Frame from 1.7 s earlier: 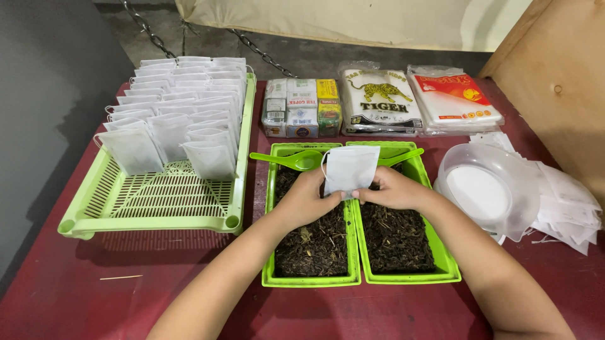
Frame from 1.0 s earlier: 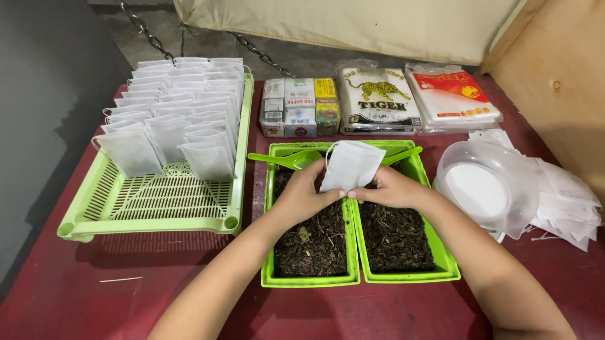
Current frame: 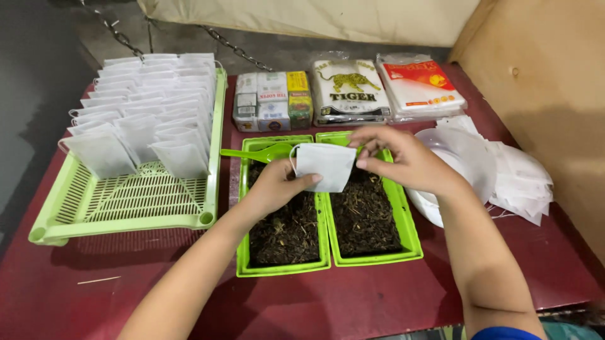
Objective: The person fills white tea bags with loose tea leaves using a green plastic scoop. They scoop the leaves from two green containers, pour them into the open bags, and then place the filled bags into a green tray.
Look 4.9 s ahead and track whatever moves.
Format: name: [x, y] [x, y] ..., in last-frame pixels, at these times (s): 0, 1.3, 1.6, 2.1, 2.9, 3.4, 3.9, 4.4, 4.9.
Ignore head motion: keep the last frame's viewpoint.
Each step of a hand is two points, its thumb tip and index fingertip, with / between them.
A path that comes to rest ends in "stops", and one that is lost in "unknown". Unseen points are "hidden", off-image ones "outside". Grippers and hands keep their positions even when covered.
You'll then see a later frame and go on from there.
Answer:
white tea bag with tea leaves: [324, 167] [455, 159] [451, 156] [451, 156] [451, 156] [451, 156] [451, 160] [425, 141] [304, 189]
left hand: [318, 180]/[319, 172] [445, 143]/[459, 132] [436, 139]/[448, 117] [430, 146]/[437, 127] [434, 147]/[440, 130] [435, 148]/[440, 128] [435, 149]/[442, 129] [423, 157]/[433, 121] [292, 189]/[298, 183]
right hand: [360, 164]/[351, 134] [483, 149]/[476, 147] [486, 145]/[482, 124] [489, 147]/[486, 126] [482, 146]/[477, 122] [471, 144]/[467, 127] [462, 141]/[465, 138] [436, 135]/[435, 133] [329, 188]/[321, 179]

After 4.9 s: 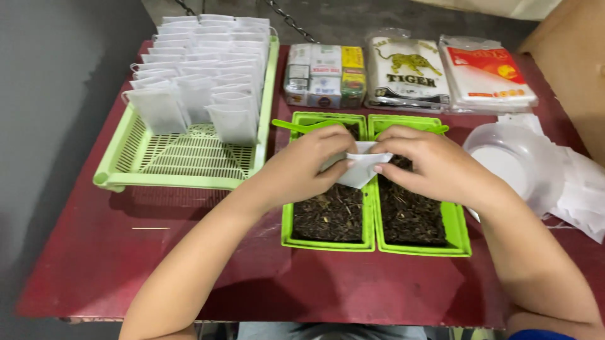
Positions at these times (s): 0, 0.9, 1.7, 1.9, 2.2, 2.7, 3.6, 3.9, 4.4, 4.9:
white tea bag with tea leaves: [360, 167] [223, 130] [228, 136] [229, 136] [228, 136] [229, 134] [228, 131] [233, 128] stops
left hand: [347, 165]/[354, 160] [201, 124]/[208, 121] [204, 130]/[218, 122] [203, 128]/[216, 122] [204, 127]/[215, 121] [203, 124]/[214, 119] [193, 121]/[201, 111] [205, 121]/[209, 109] [383, 130]/[390, 111] [537, 141]/[547, 124]
right hand: [383, 169]/[375, 160] [235, 121]/[235, 119] [243, 126]/[236, 123] [242, 123]/[236, 122] [241, 122]/[237, 120] [243, 122]/[237, 119] [252, 120]/[246, 114] [279, 118]/[274, 110] [478, 127]/[473, 113] [604, 150]/[602, 152]

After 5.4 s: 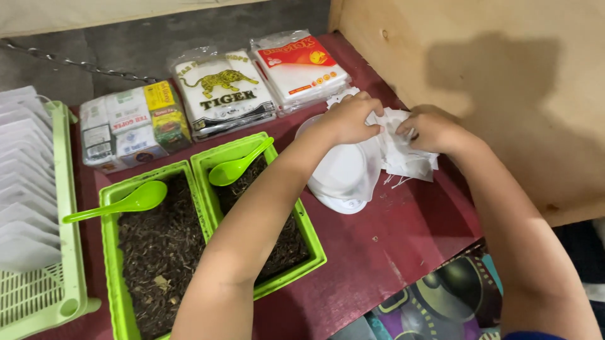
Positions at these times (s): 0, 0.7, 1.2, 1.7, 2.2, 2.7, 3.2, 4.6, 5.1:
empty white tea bag: [397, 130] [402, 137] [385, 129] [311, 103] [190, 156] [164, 209] [155, 224] [173, 230] [174, 230]
left hand: [378, 130]/[380, 117] [381, 129]/[393, 125] [368, 116]/[371, 115] [288, 98]/[289, 93] [167, 150]/[163, 143] [131, 203]/[138, 195] [114, 215]/[137, 204] [141, 225]/[155, 212] [136, 220]/[140, 212]
right hand: [413, 145]/[400, 135] [401, 131]/[405, 101] [387, 123]/[386, 111] [330, 100]/[326, 88] [210, 139]/[200, 131] [179, 184]/[163, 174] [177, 198]/[165, 197] [189, 198]/[176, 201] [184, 195]/[175, 195]

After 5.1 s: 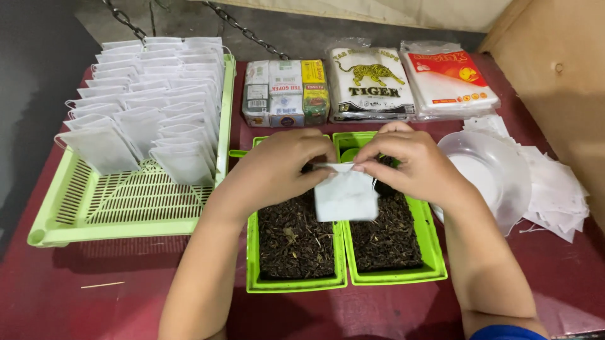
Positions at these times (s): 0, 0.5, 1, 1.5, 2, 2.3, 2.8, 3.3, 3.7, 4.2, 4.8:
empty white tea bag: [345, 194] [344, 192] [336, 193] [341, 190] [333, 182] [334, 180] [336, 181] [337, 169] [337, 179] [340, 176] [346, 176]
left hand: [327, 173]/[330, 167] [324, 166]/[345, 167] [323, 171]/[332, 166] [326, 171]/[335, 163] [320, 166]/[327, 161] [327, 159]/[334, 157] [327, 164]/[336, 160] [328, 164]/[337, 166] [326, 177]/[324, 174] [323, 173]/[329, 172] [327, 173]/[332, 169]
right hand: [362, 165]/[357, 162] [361, 164]/[354, 163] [356, 179]/[352, 173] [360, 168]/[352, 168] [357, 168]/[357, 168] [355, 162]/[352, 153] [357, 161]/[351, 162] [355, 168]/[347, 169] [352, 181]/[351, 176] [366, 174]/[353, 171] [366, 171]/[352, 170]

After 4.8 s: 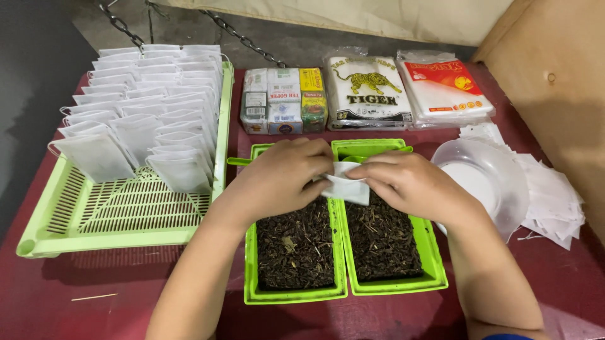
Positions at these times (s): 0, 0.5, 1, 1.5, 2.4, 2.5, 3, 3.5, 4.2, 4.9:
left hand: [327, 181]/[332, 177] [328, 183]/[332, 177] [326, 178]/[329, 172] [322, 176]/[330, 175] [335, 190]/[335, 188] [336, 192]/[332, 188] [335, 189]/[331, 184] [329, 193]/[330, 188] [331, 187]/[330, 182] [320, 189]/[317, 181]
right hand: [366, 179]/[351, 178] [360, 184]/[362, 178] [362, 178]/[353, 177] [361, 199]/[347, 187] [352, 188]/[355, 189] stops

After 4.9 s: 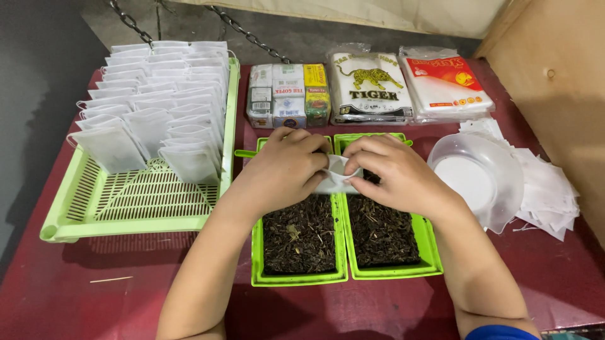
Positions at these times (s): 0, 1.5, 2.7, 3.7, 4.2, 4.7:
empty white tea bag: [337, 177] [336, 166] [332, 181] [345, 168] [316, 160] [232, 119]
left hand: [322, 179]/[319, 171] [320, 169]/[327, 162] [326, 174]/[343, 166] [344, 190]/[360, 141] [332, 178]/[326, 132] [272, 134]/[233, 82]
right hand: [351, 179]/[354, 176] [352, 173]/[350, 165] [354, 179]/[354, 178] [357, 167]/[347, 158] [351, 166]/[339, 151] [277, 165]/[273, 156]

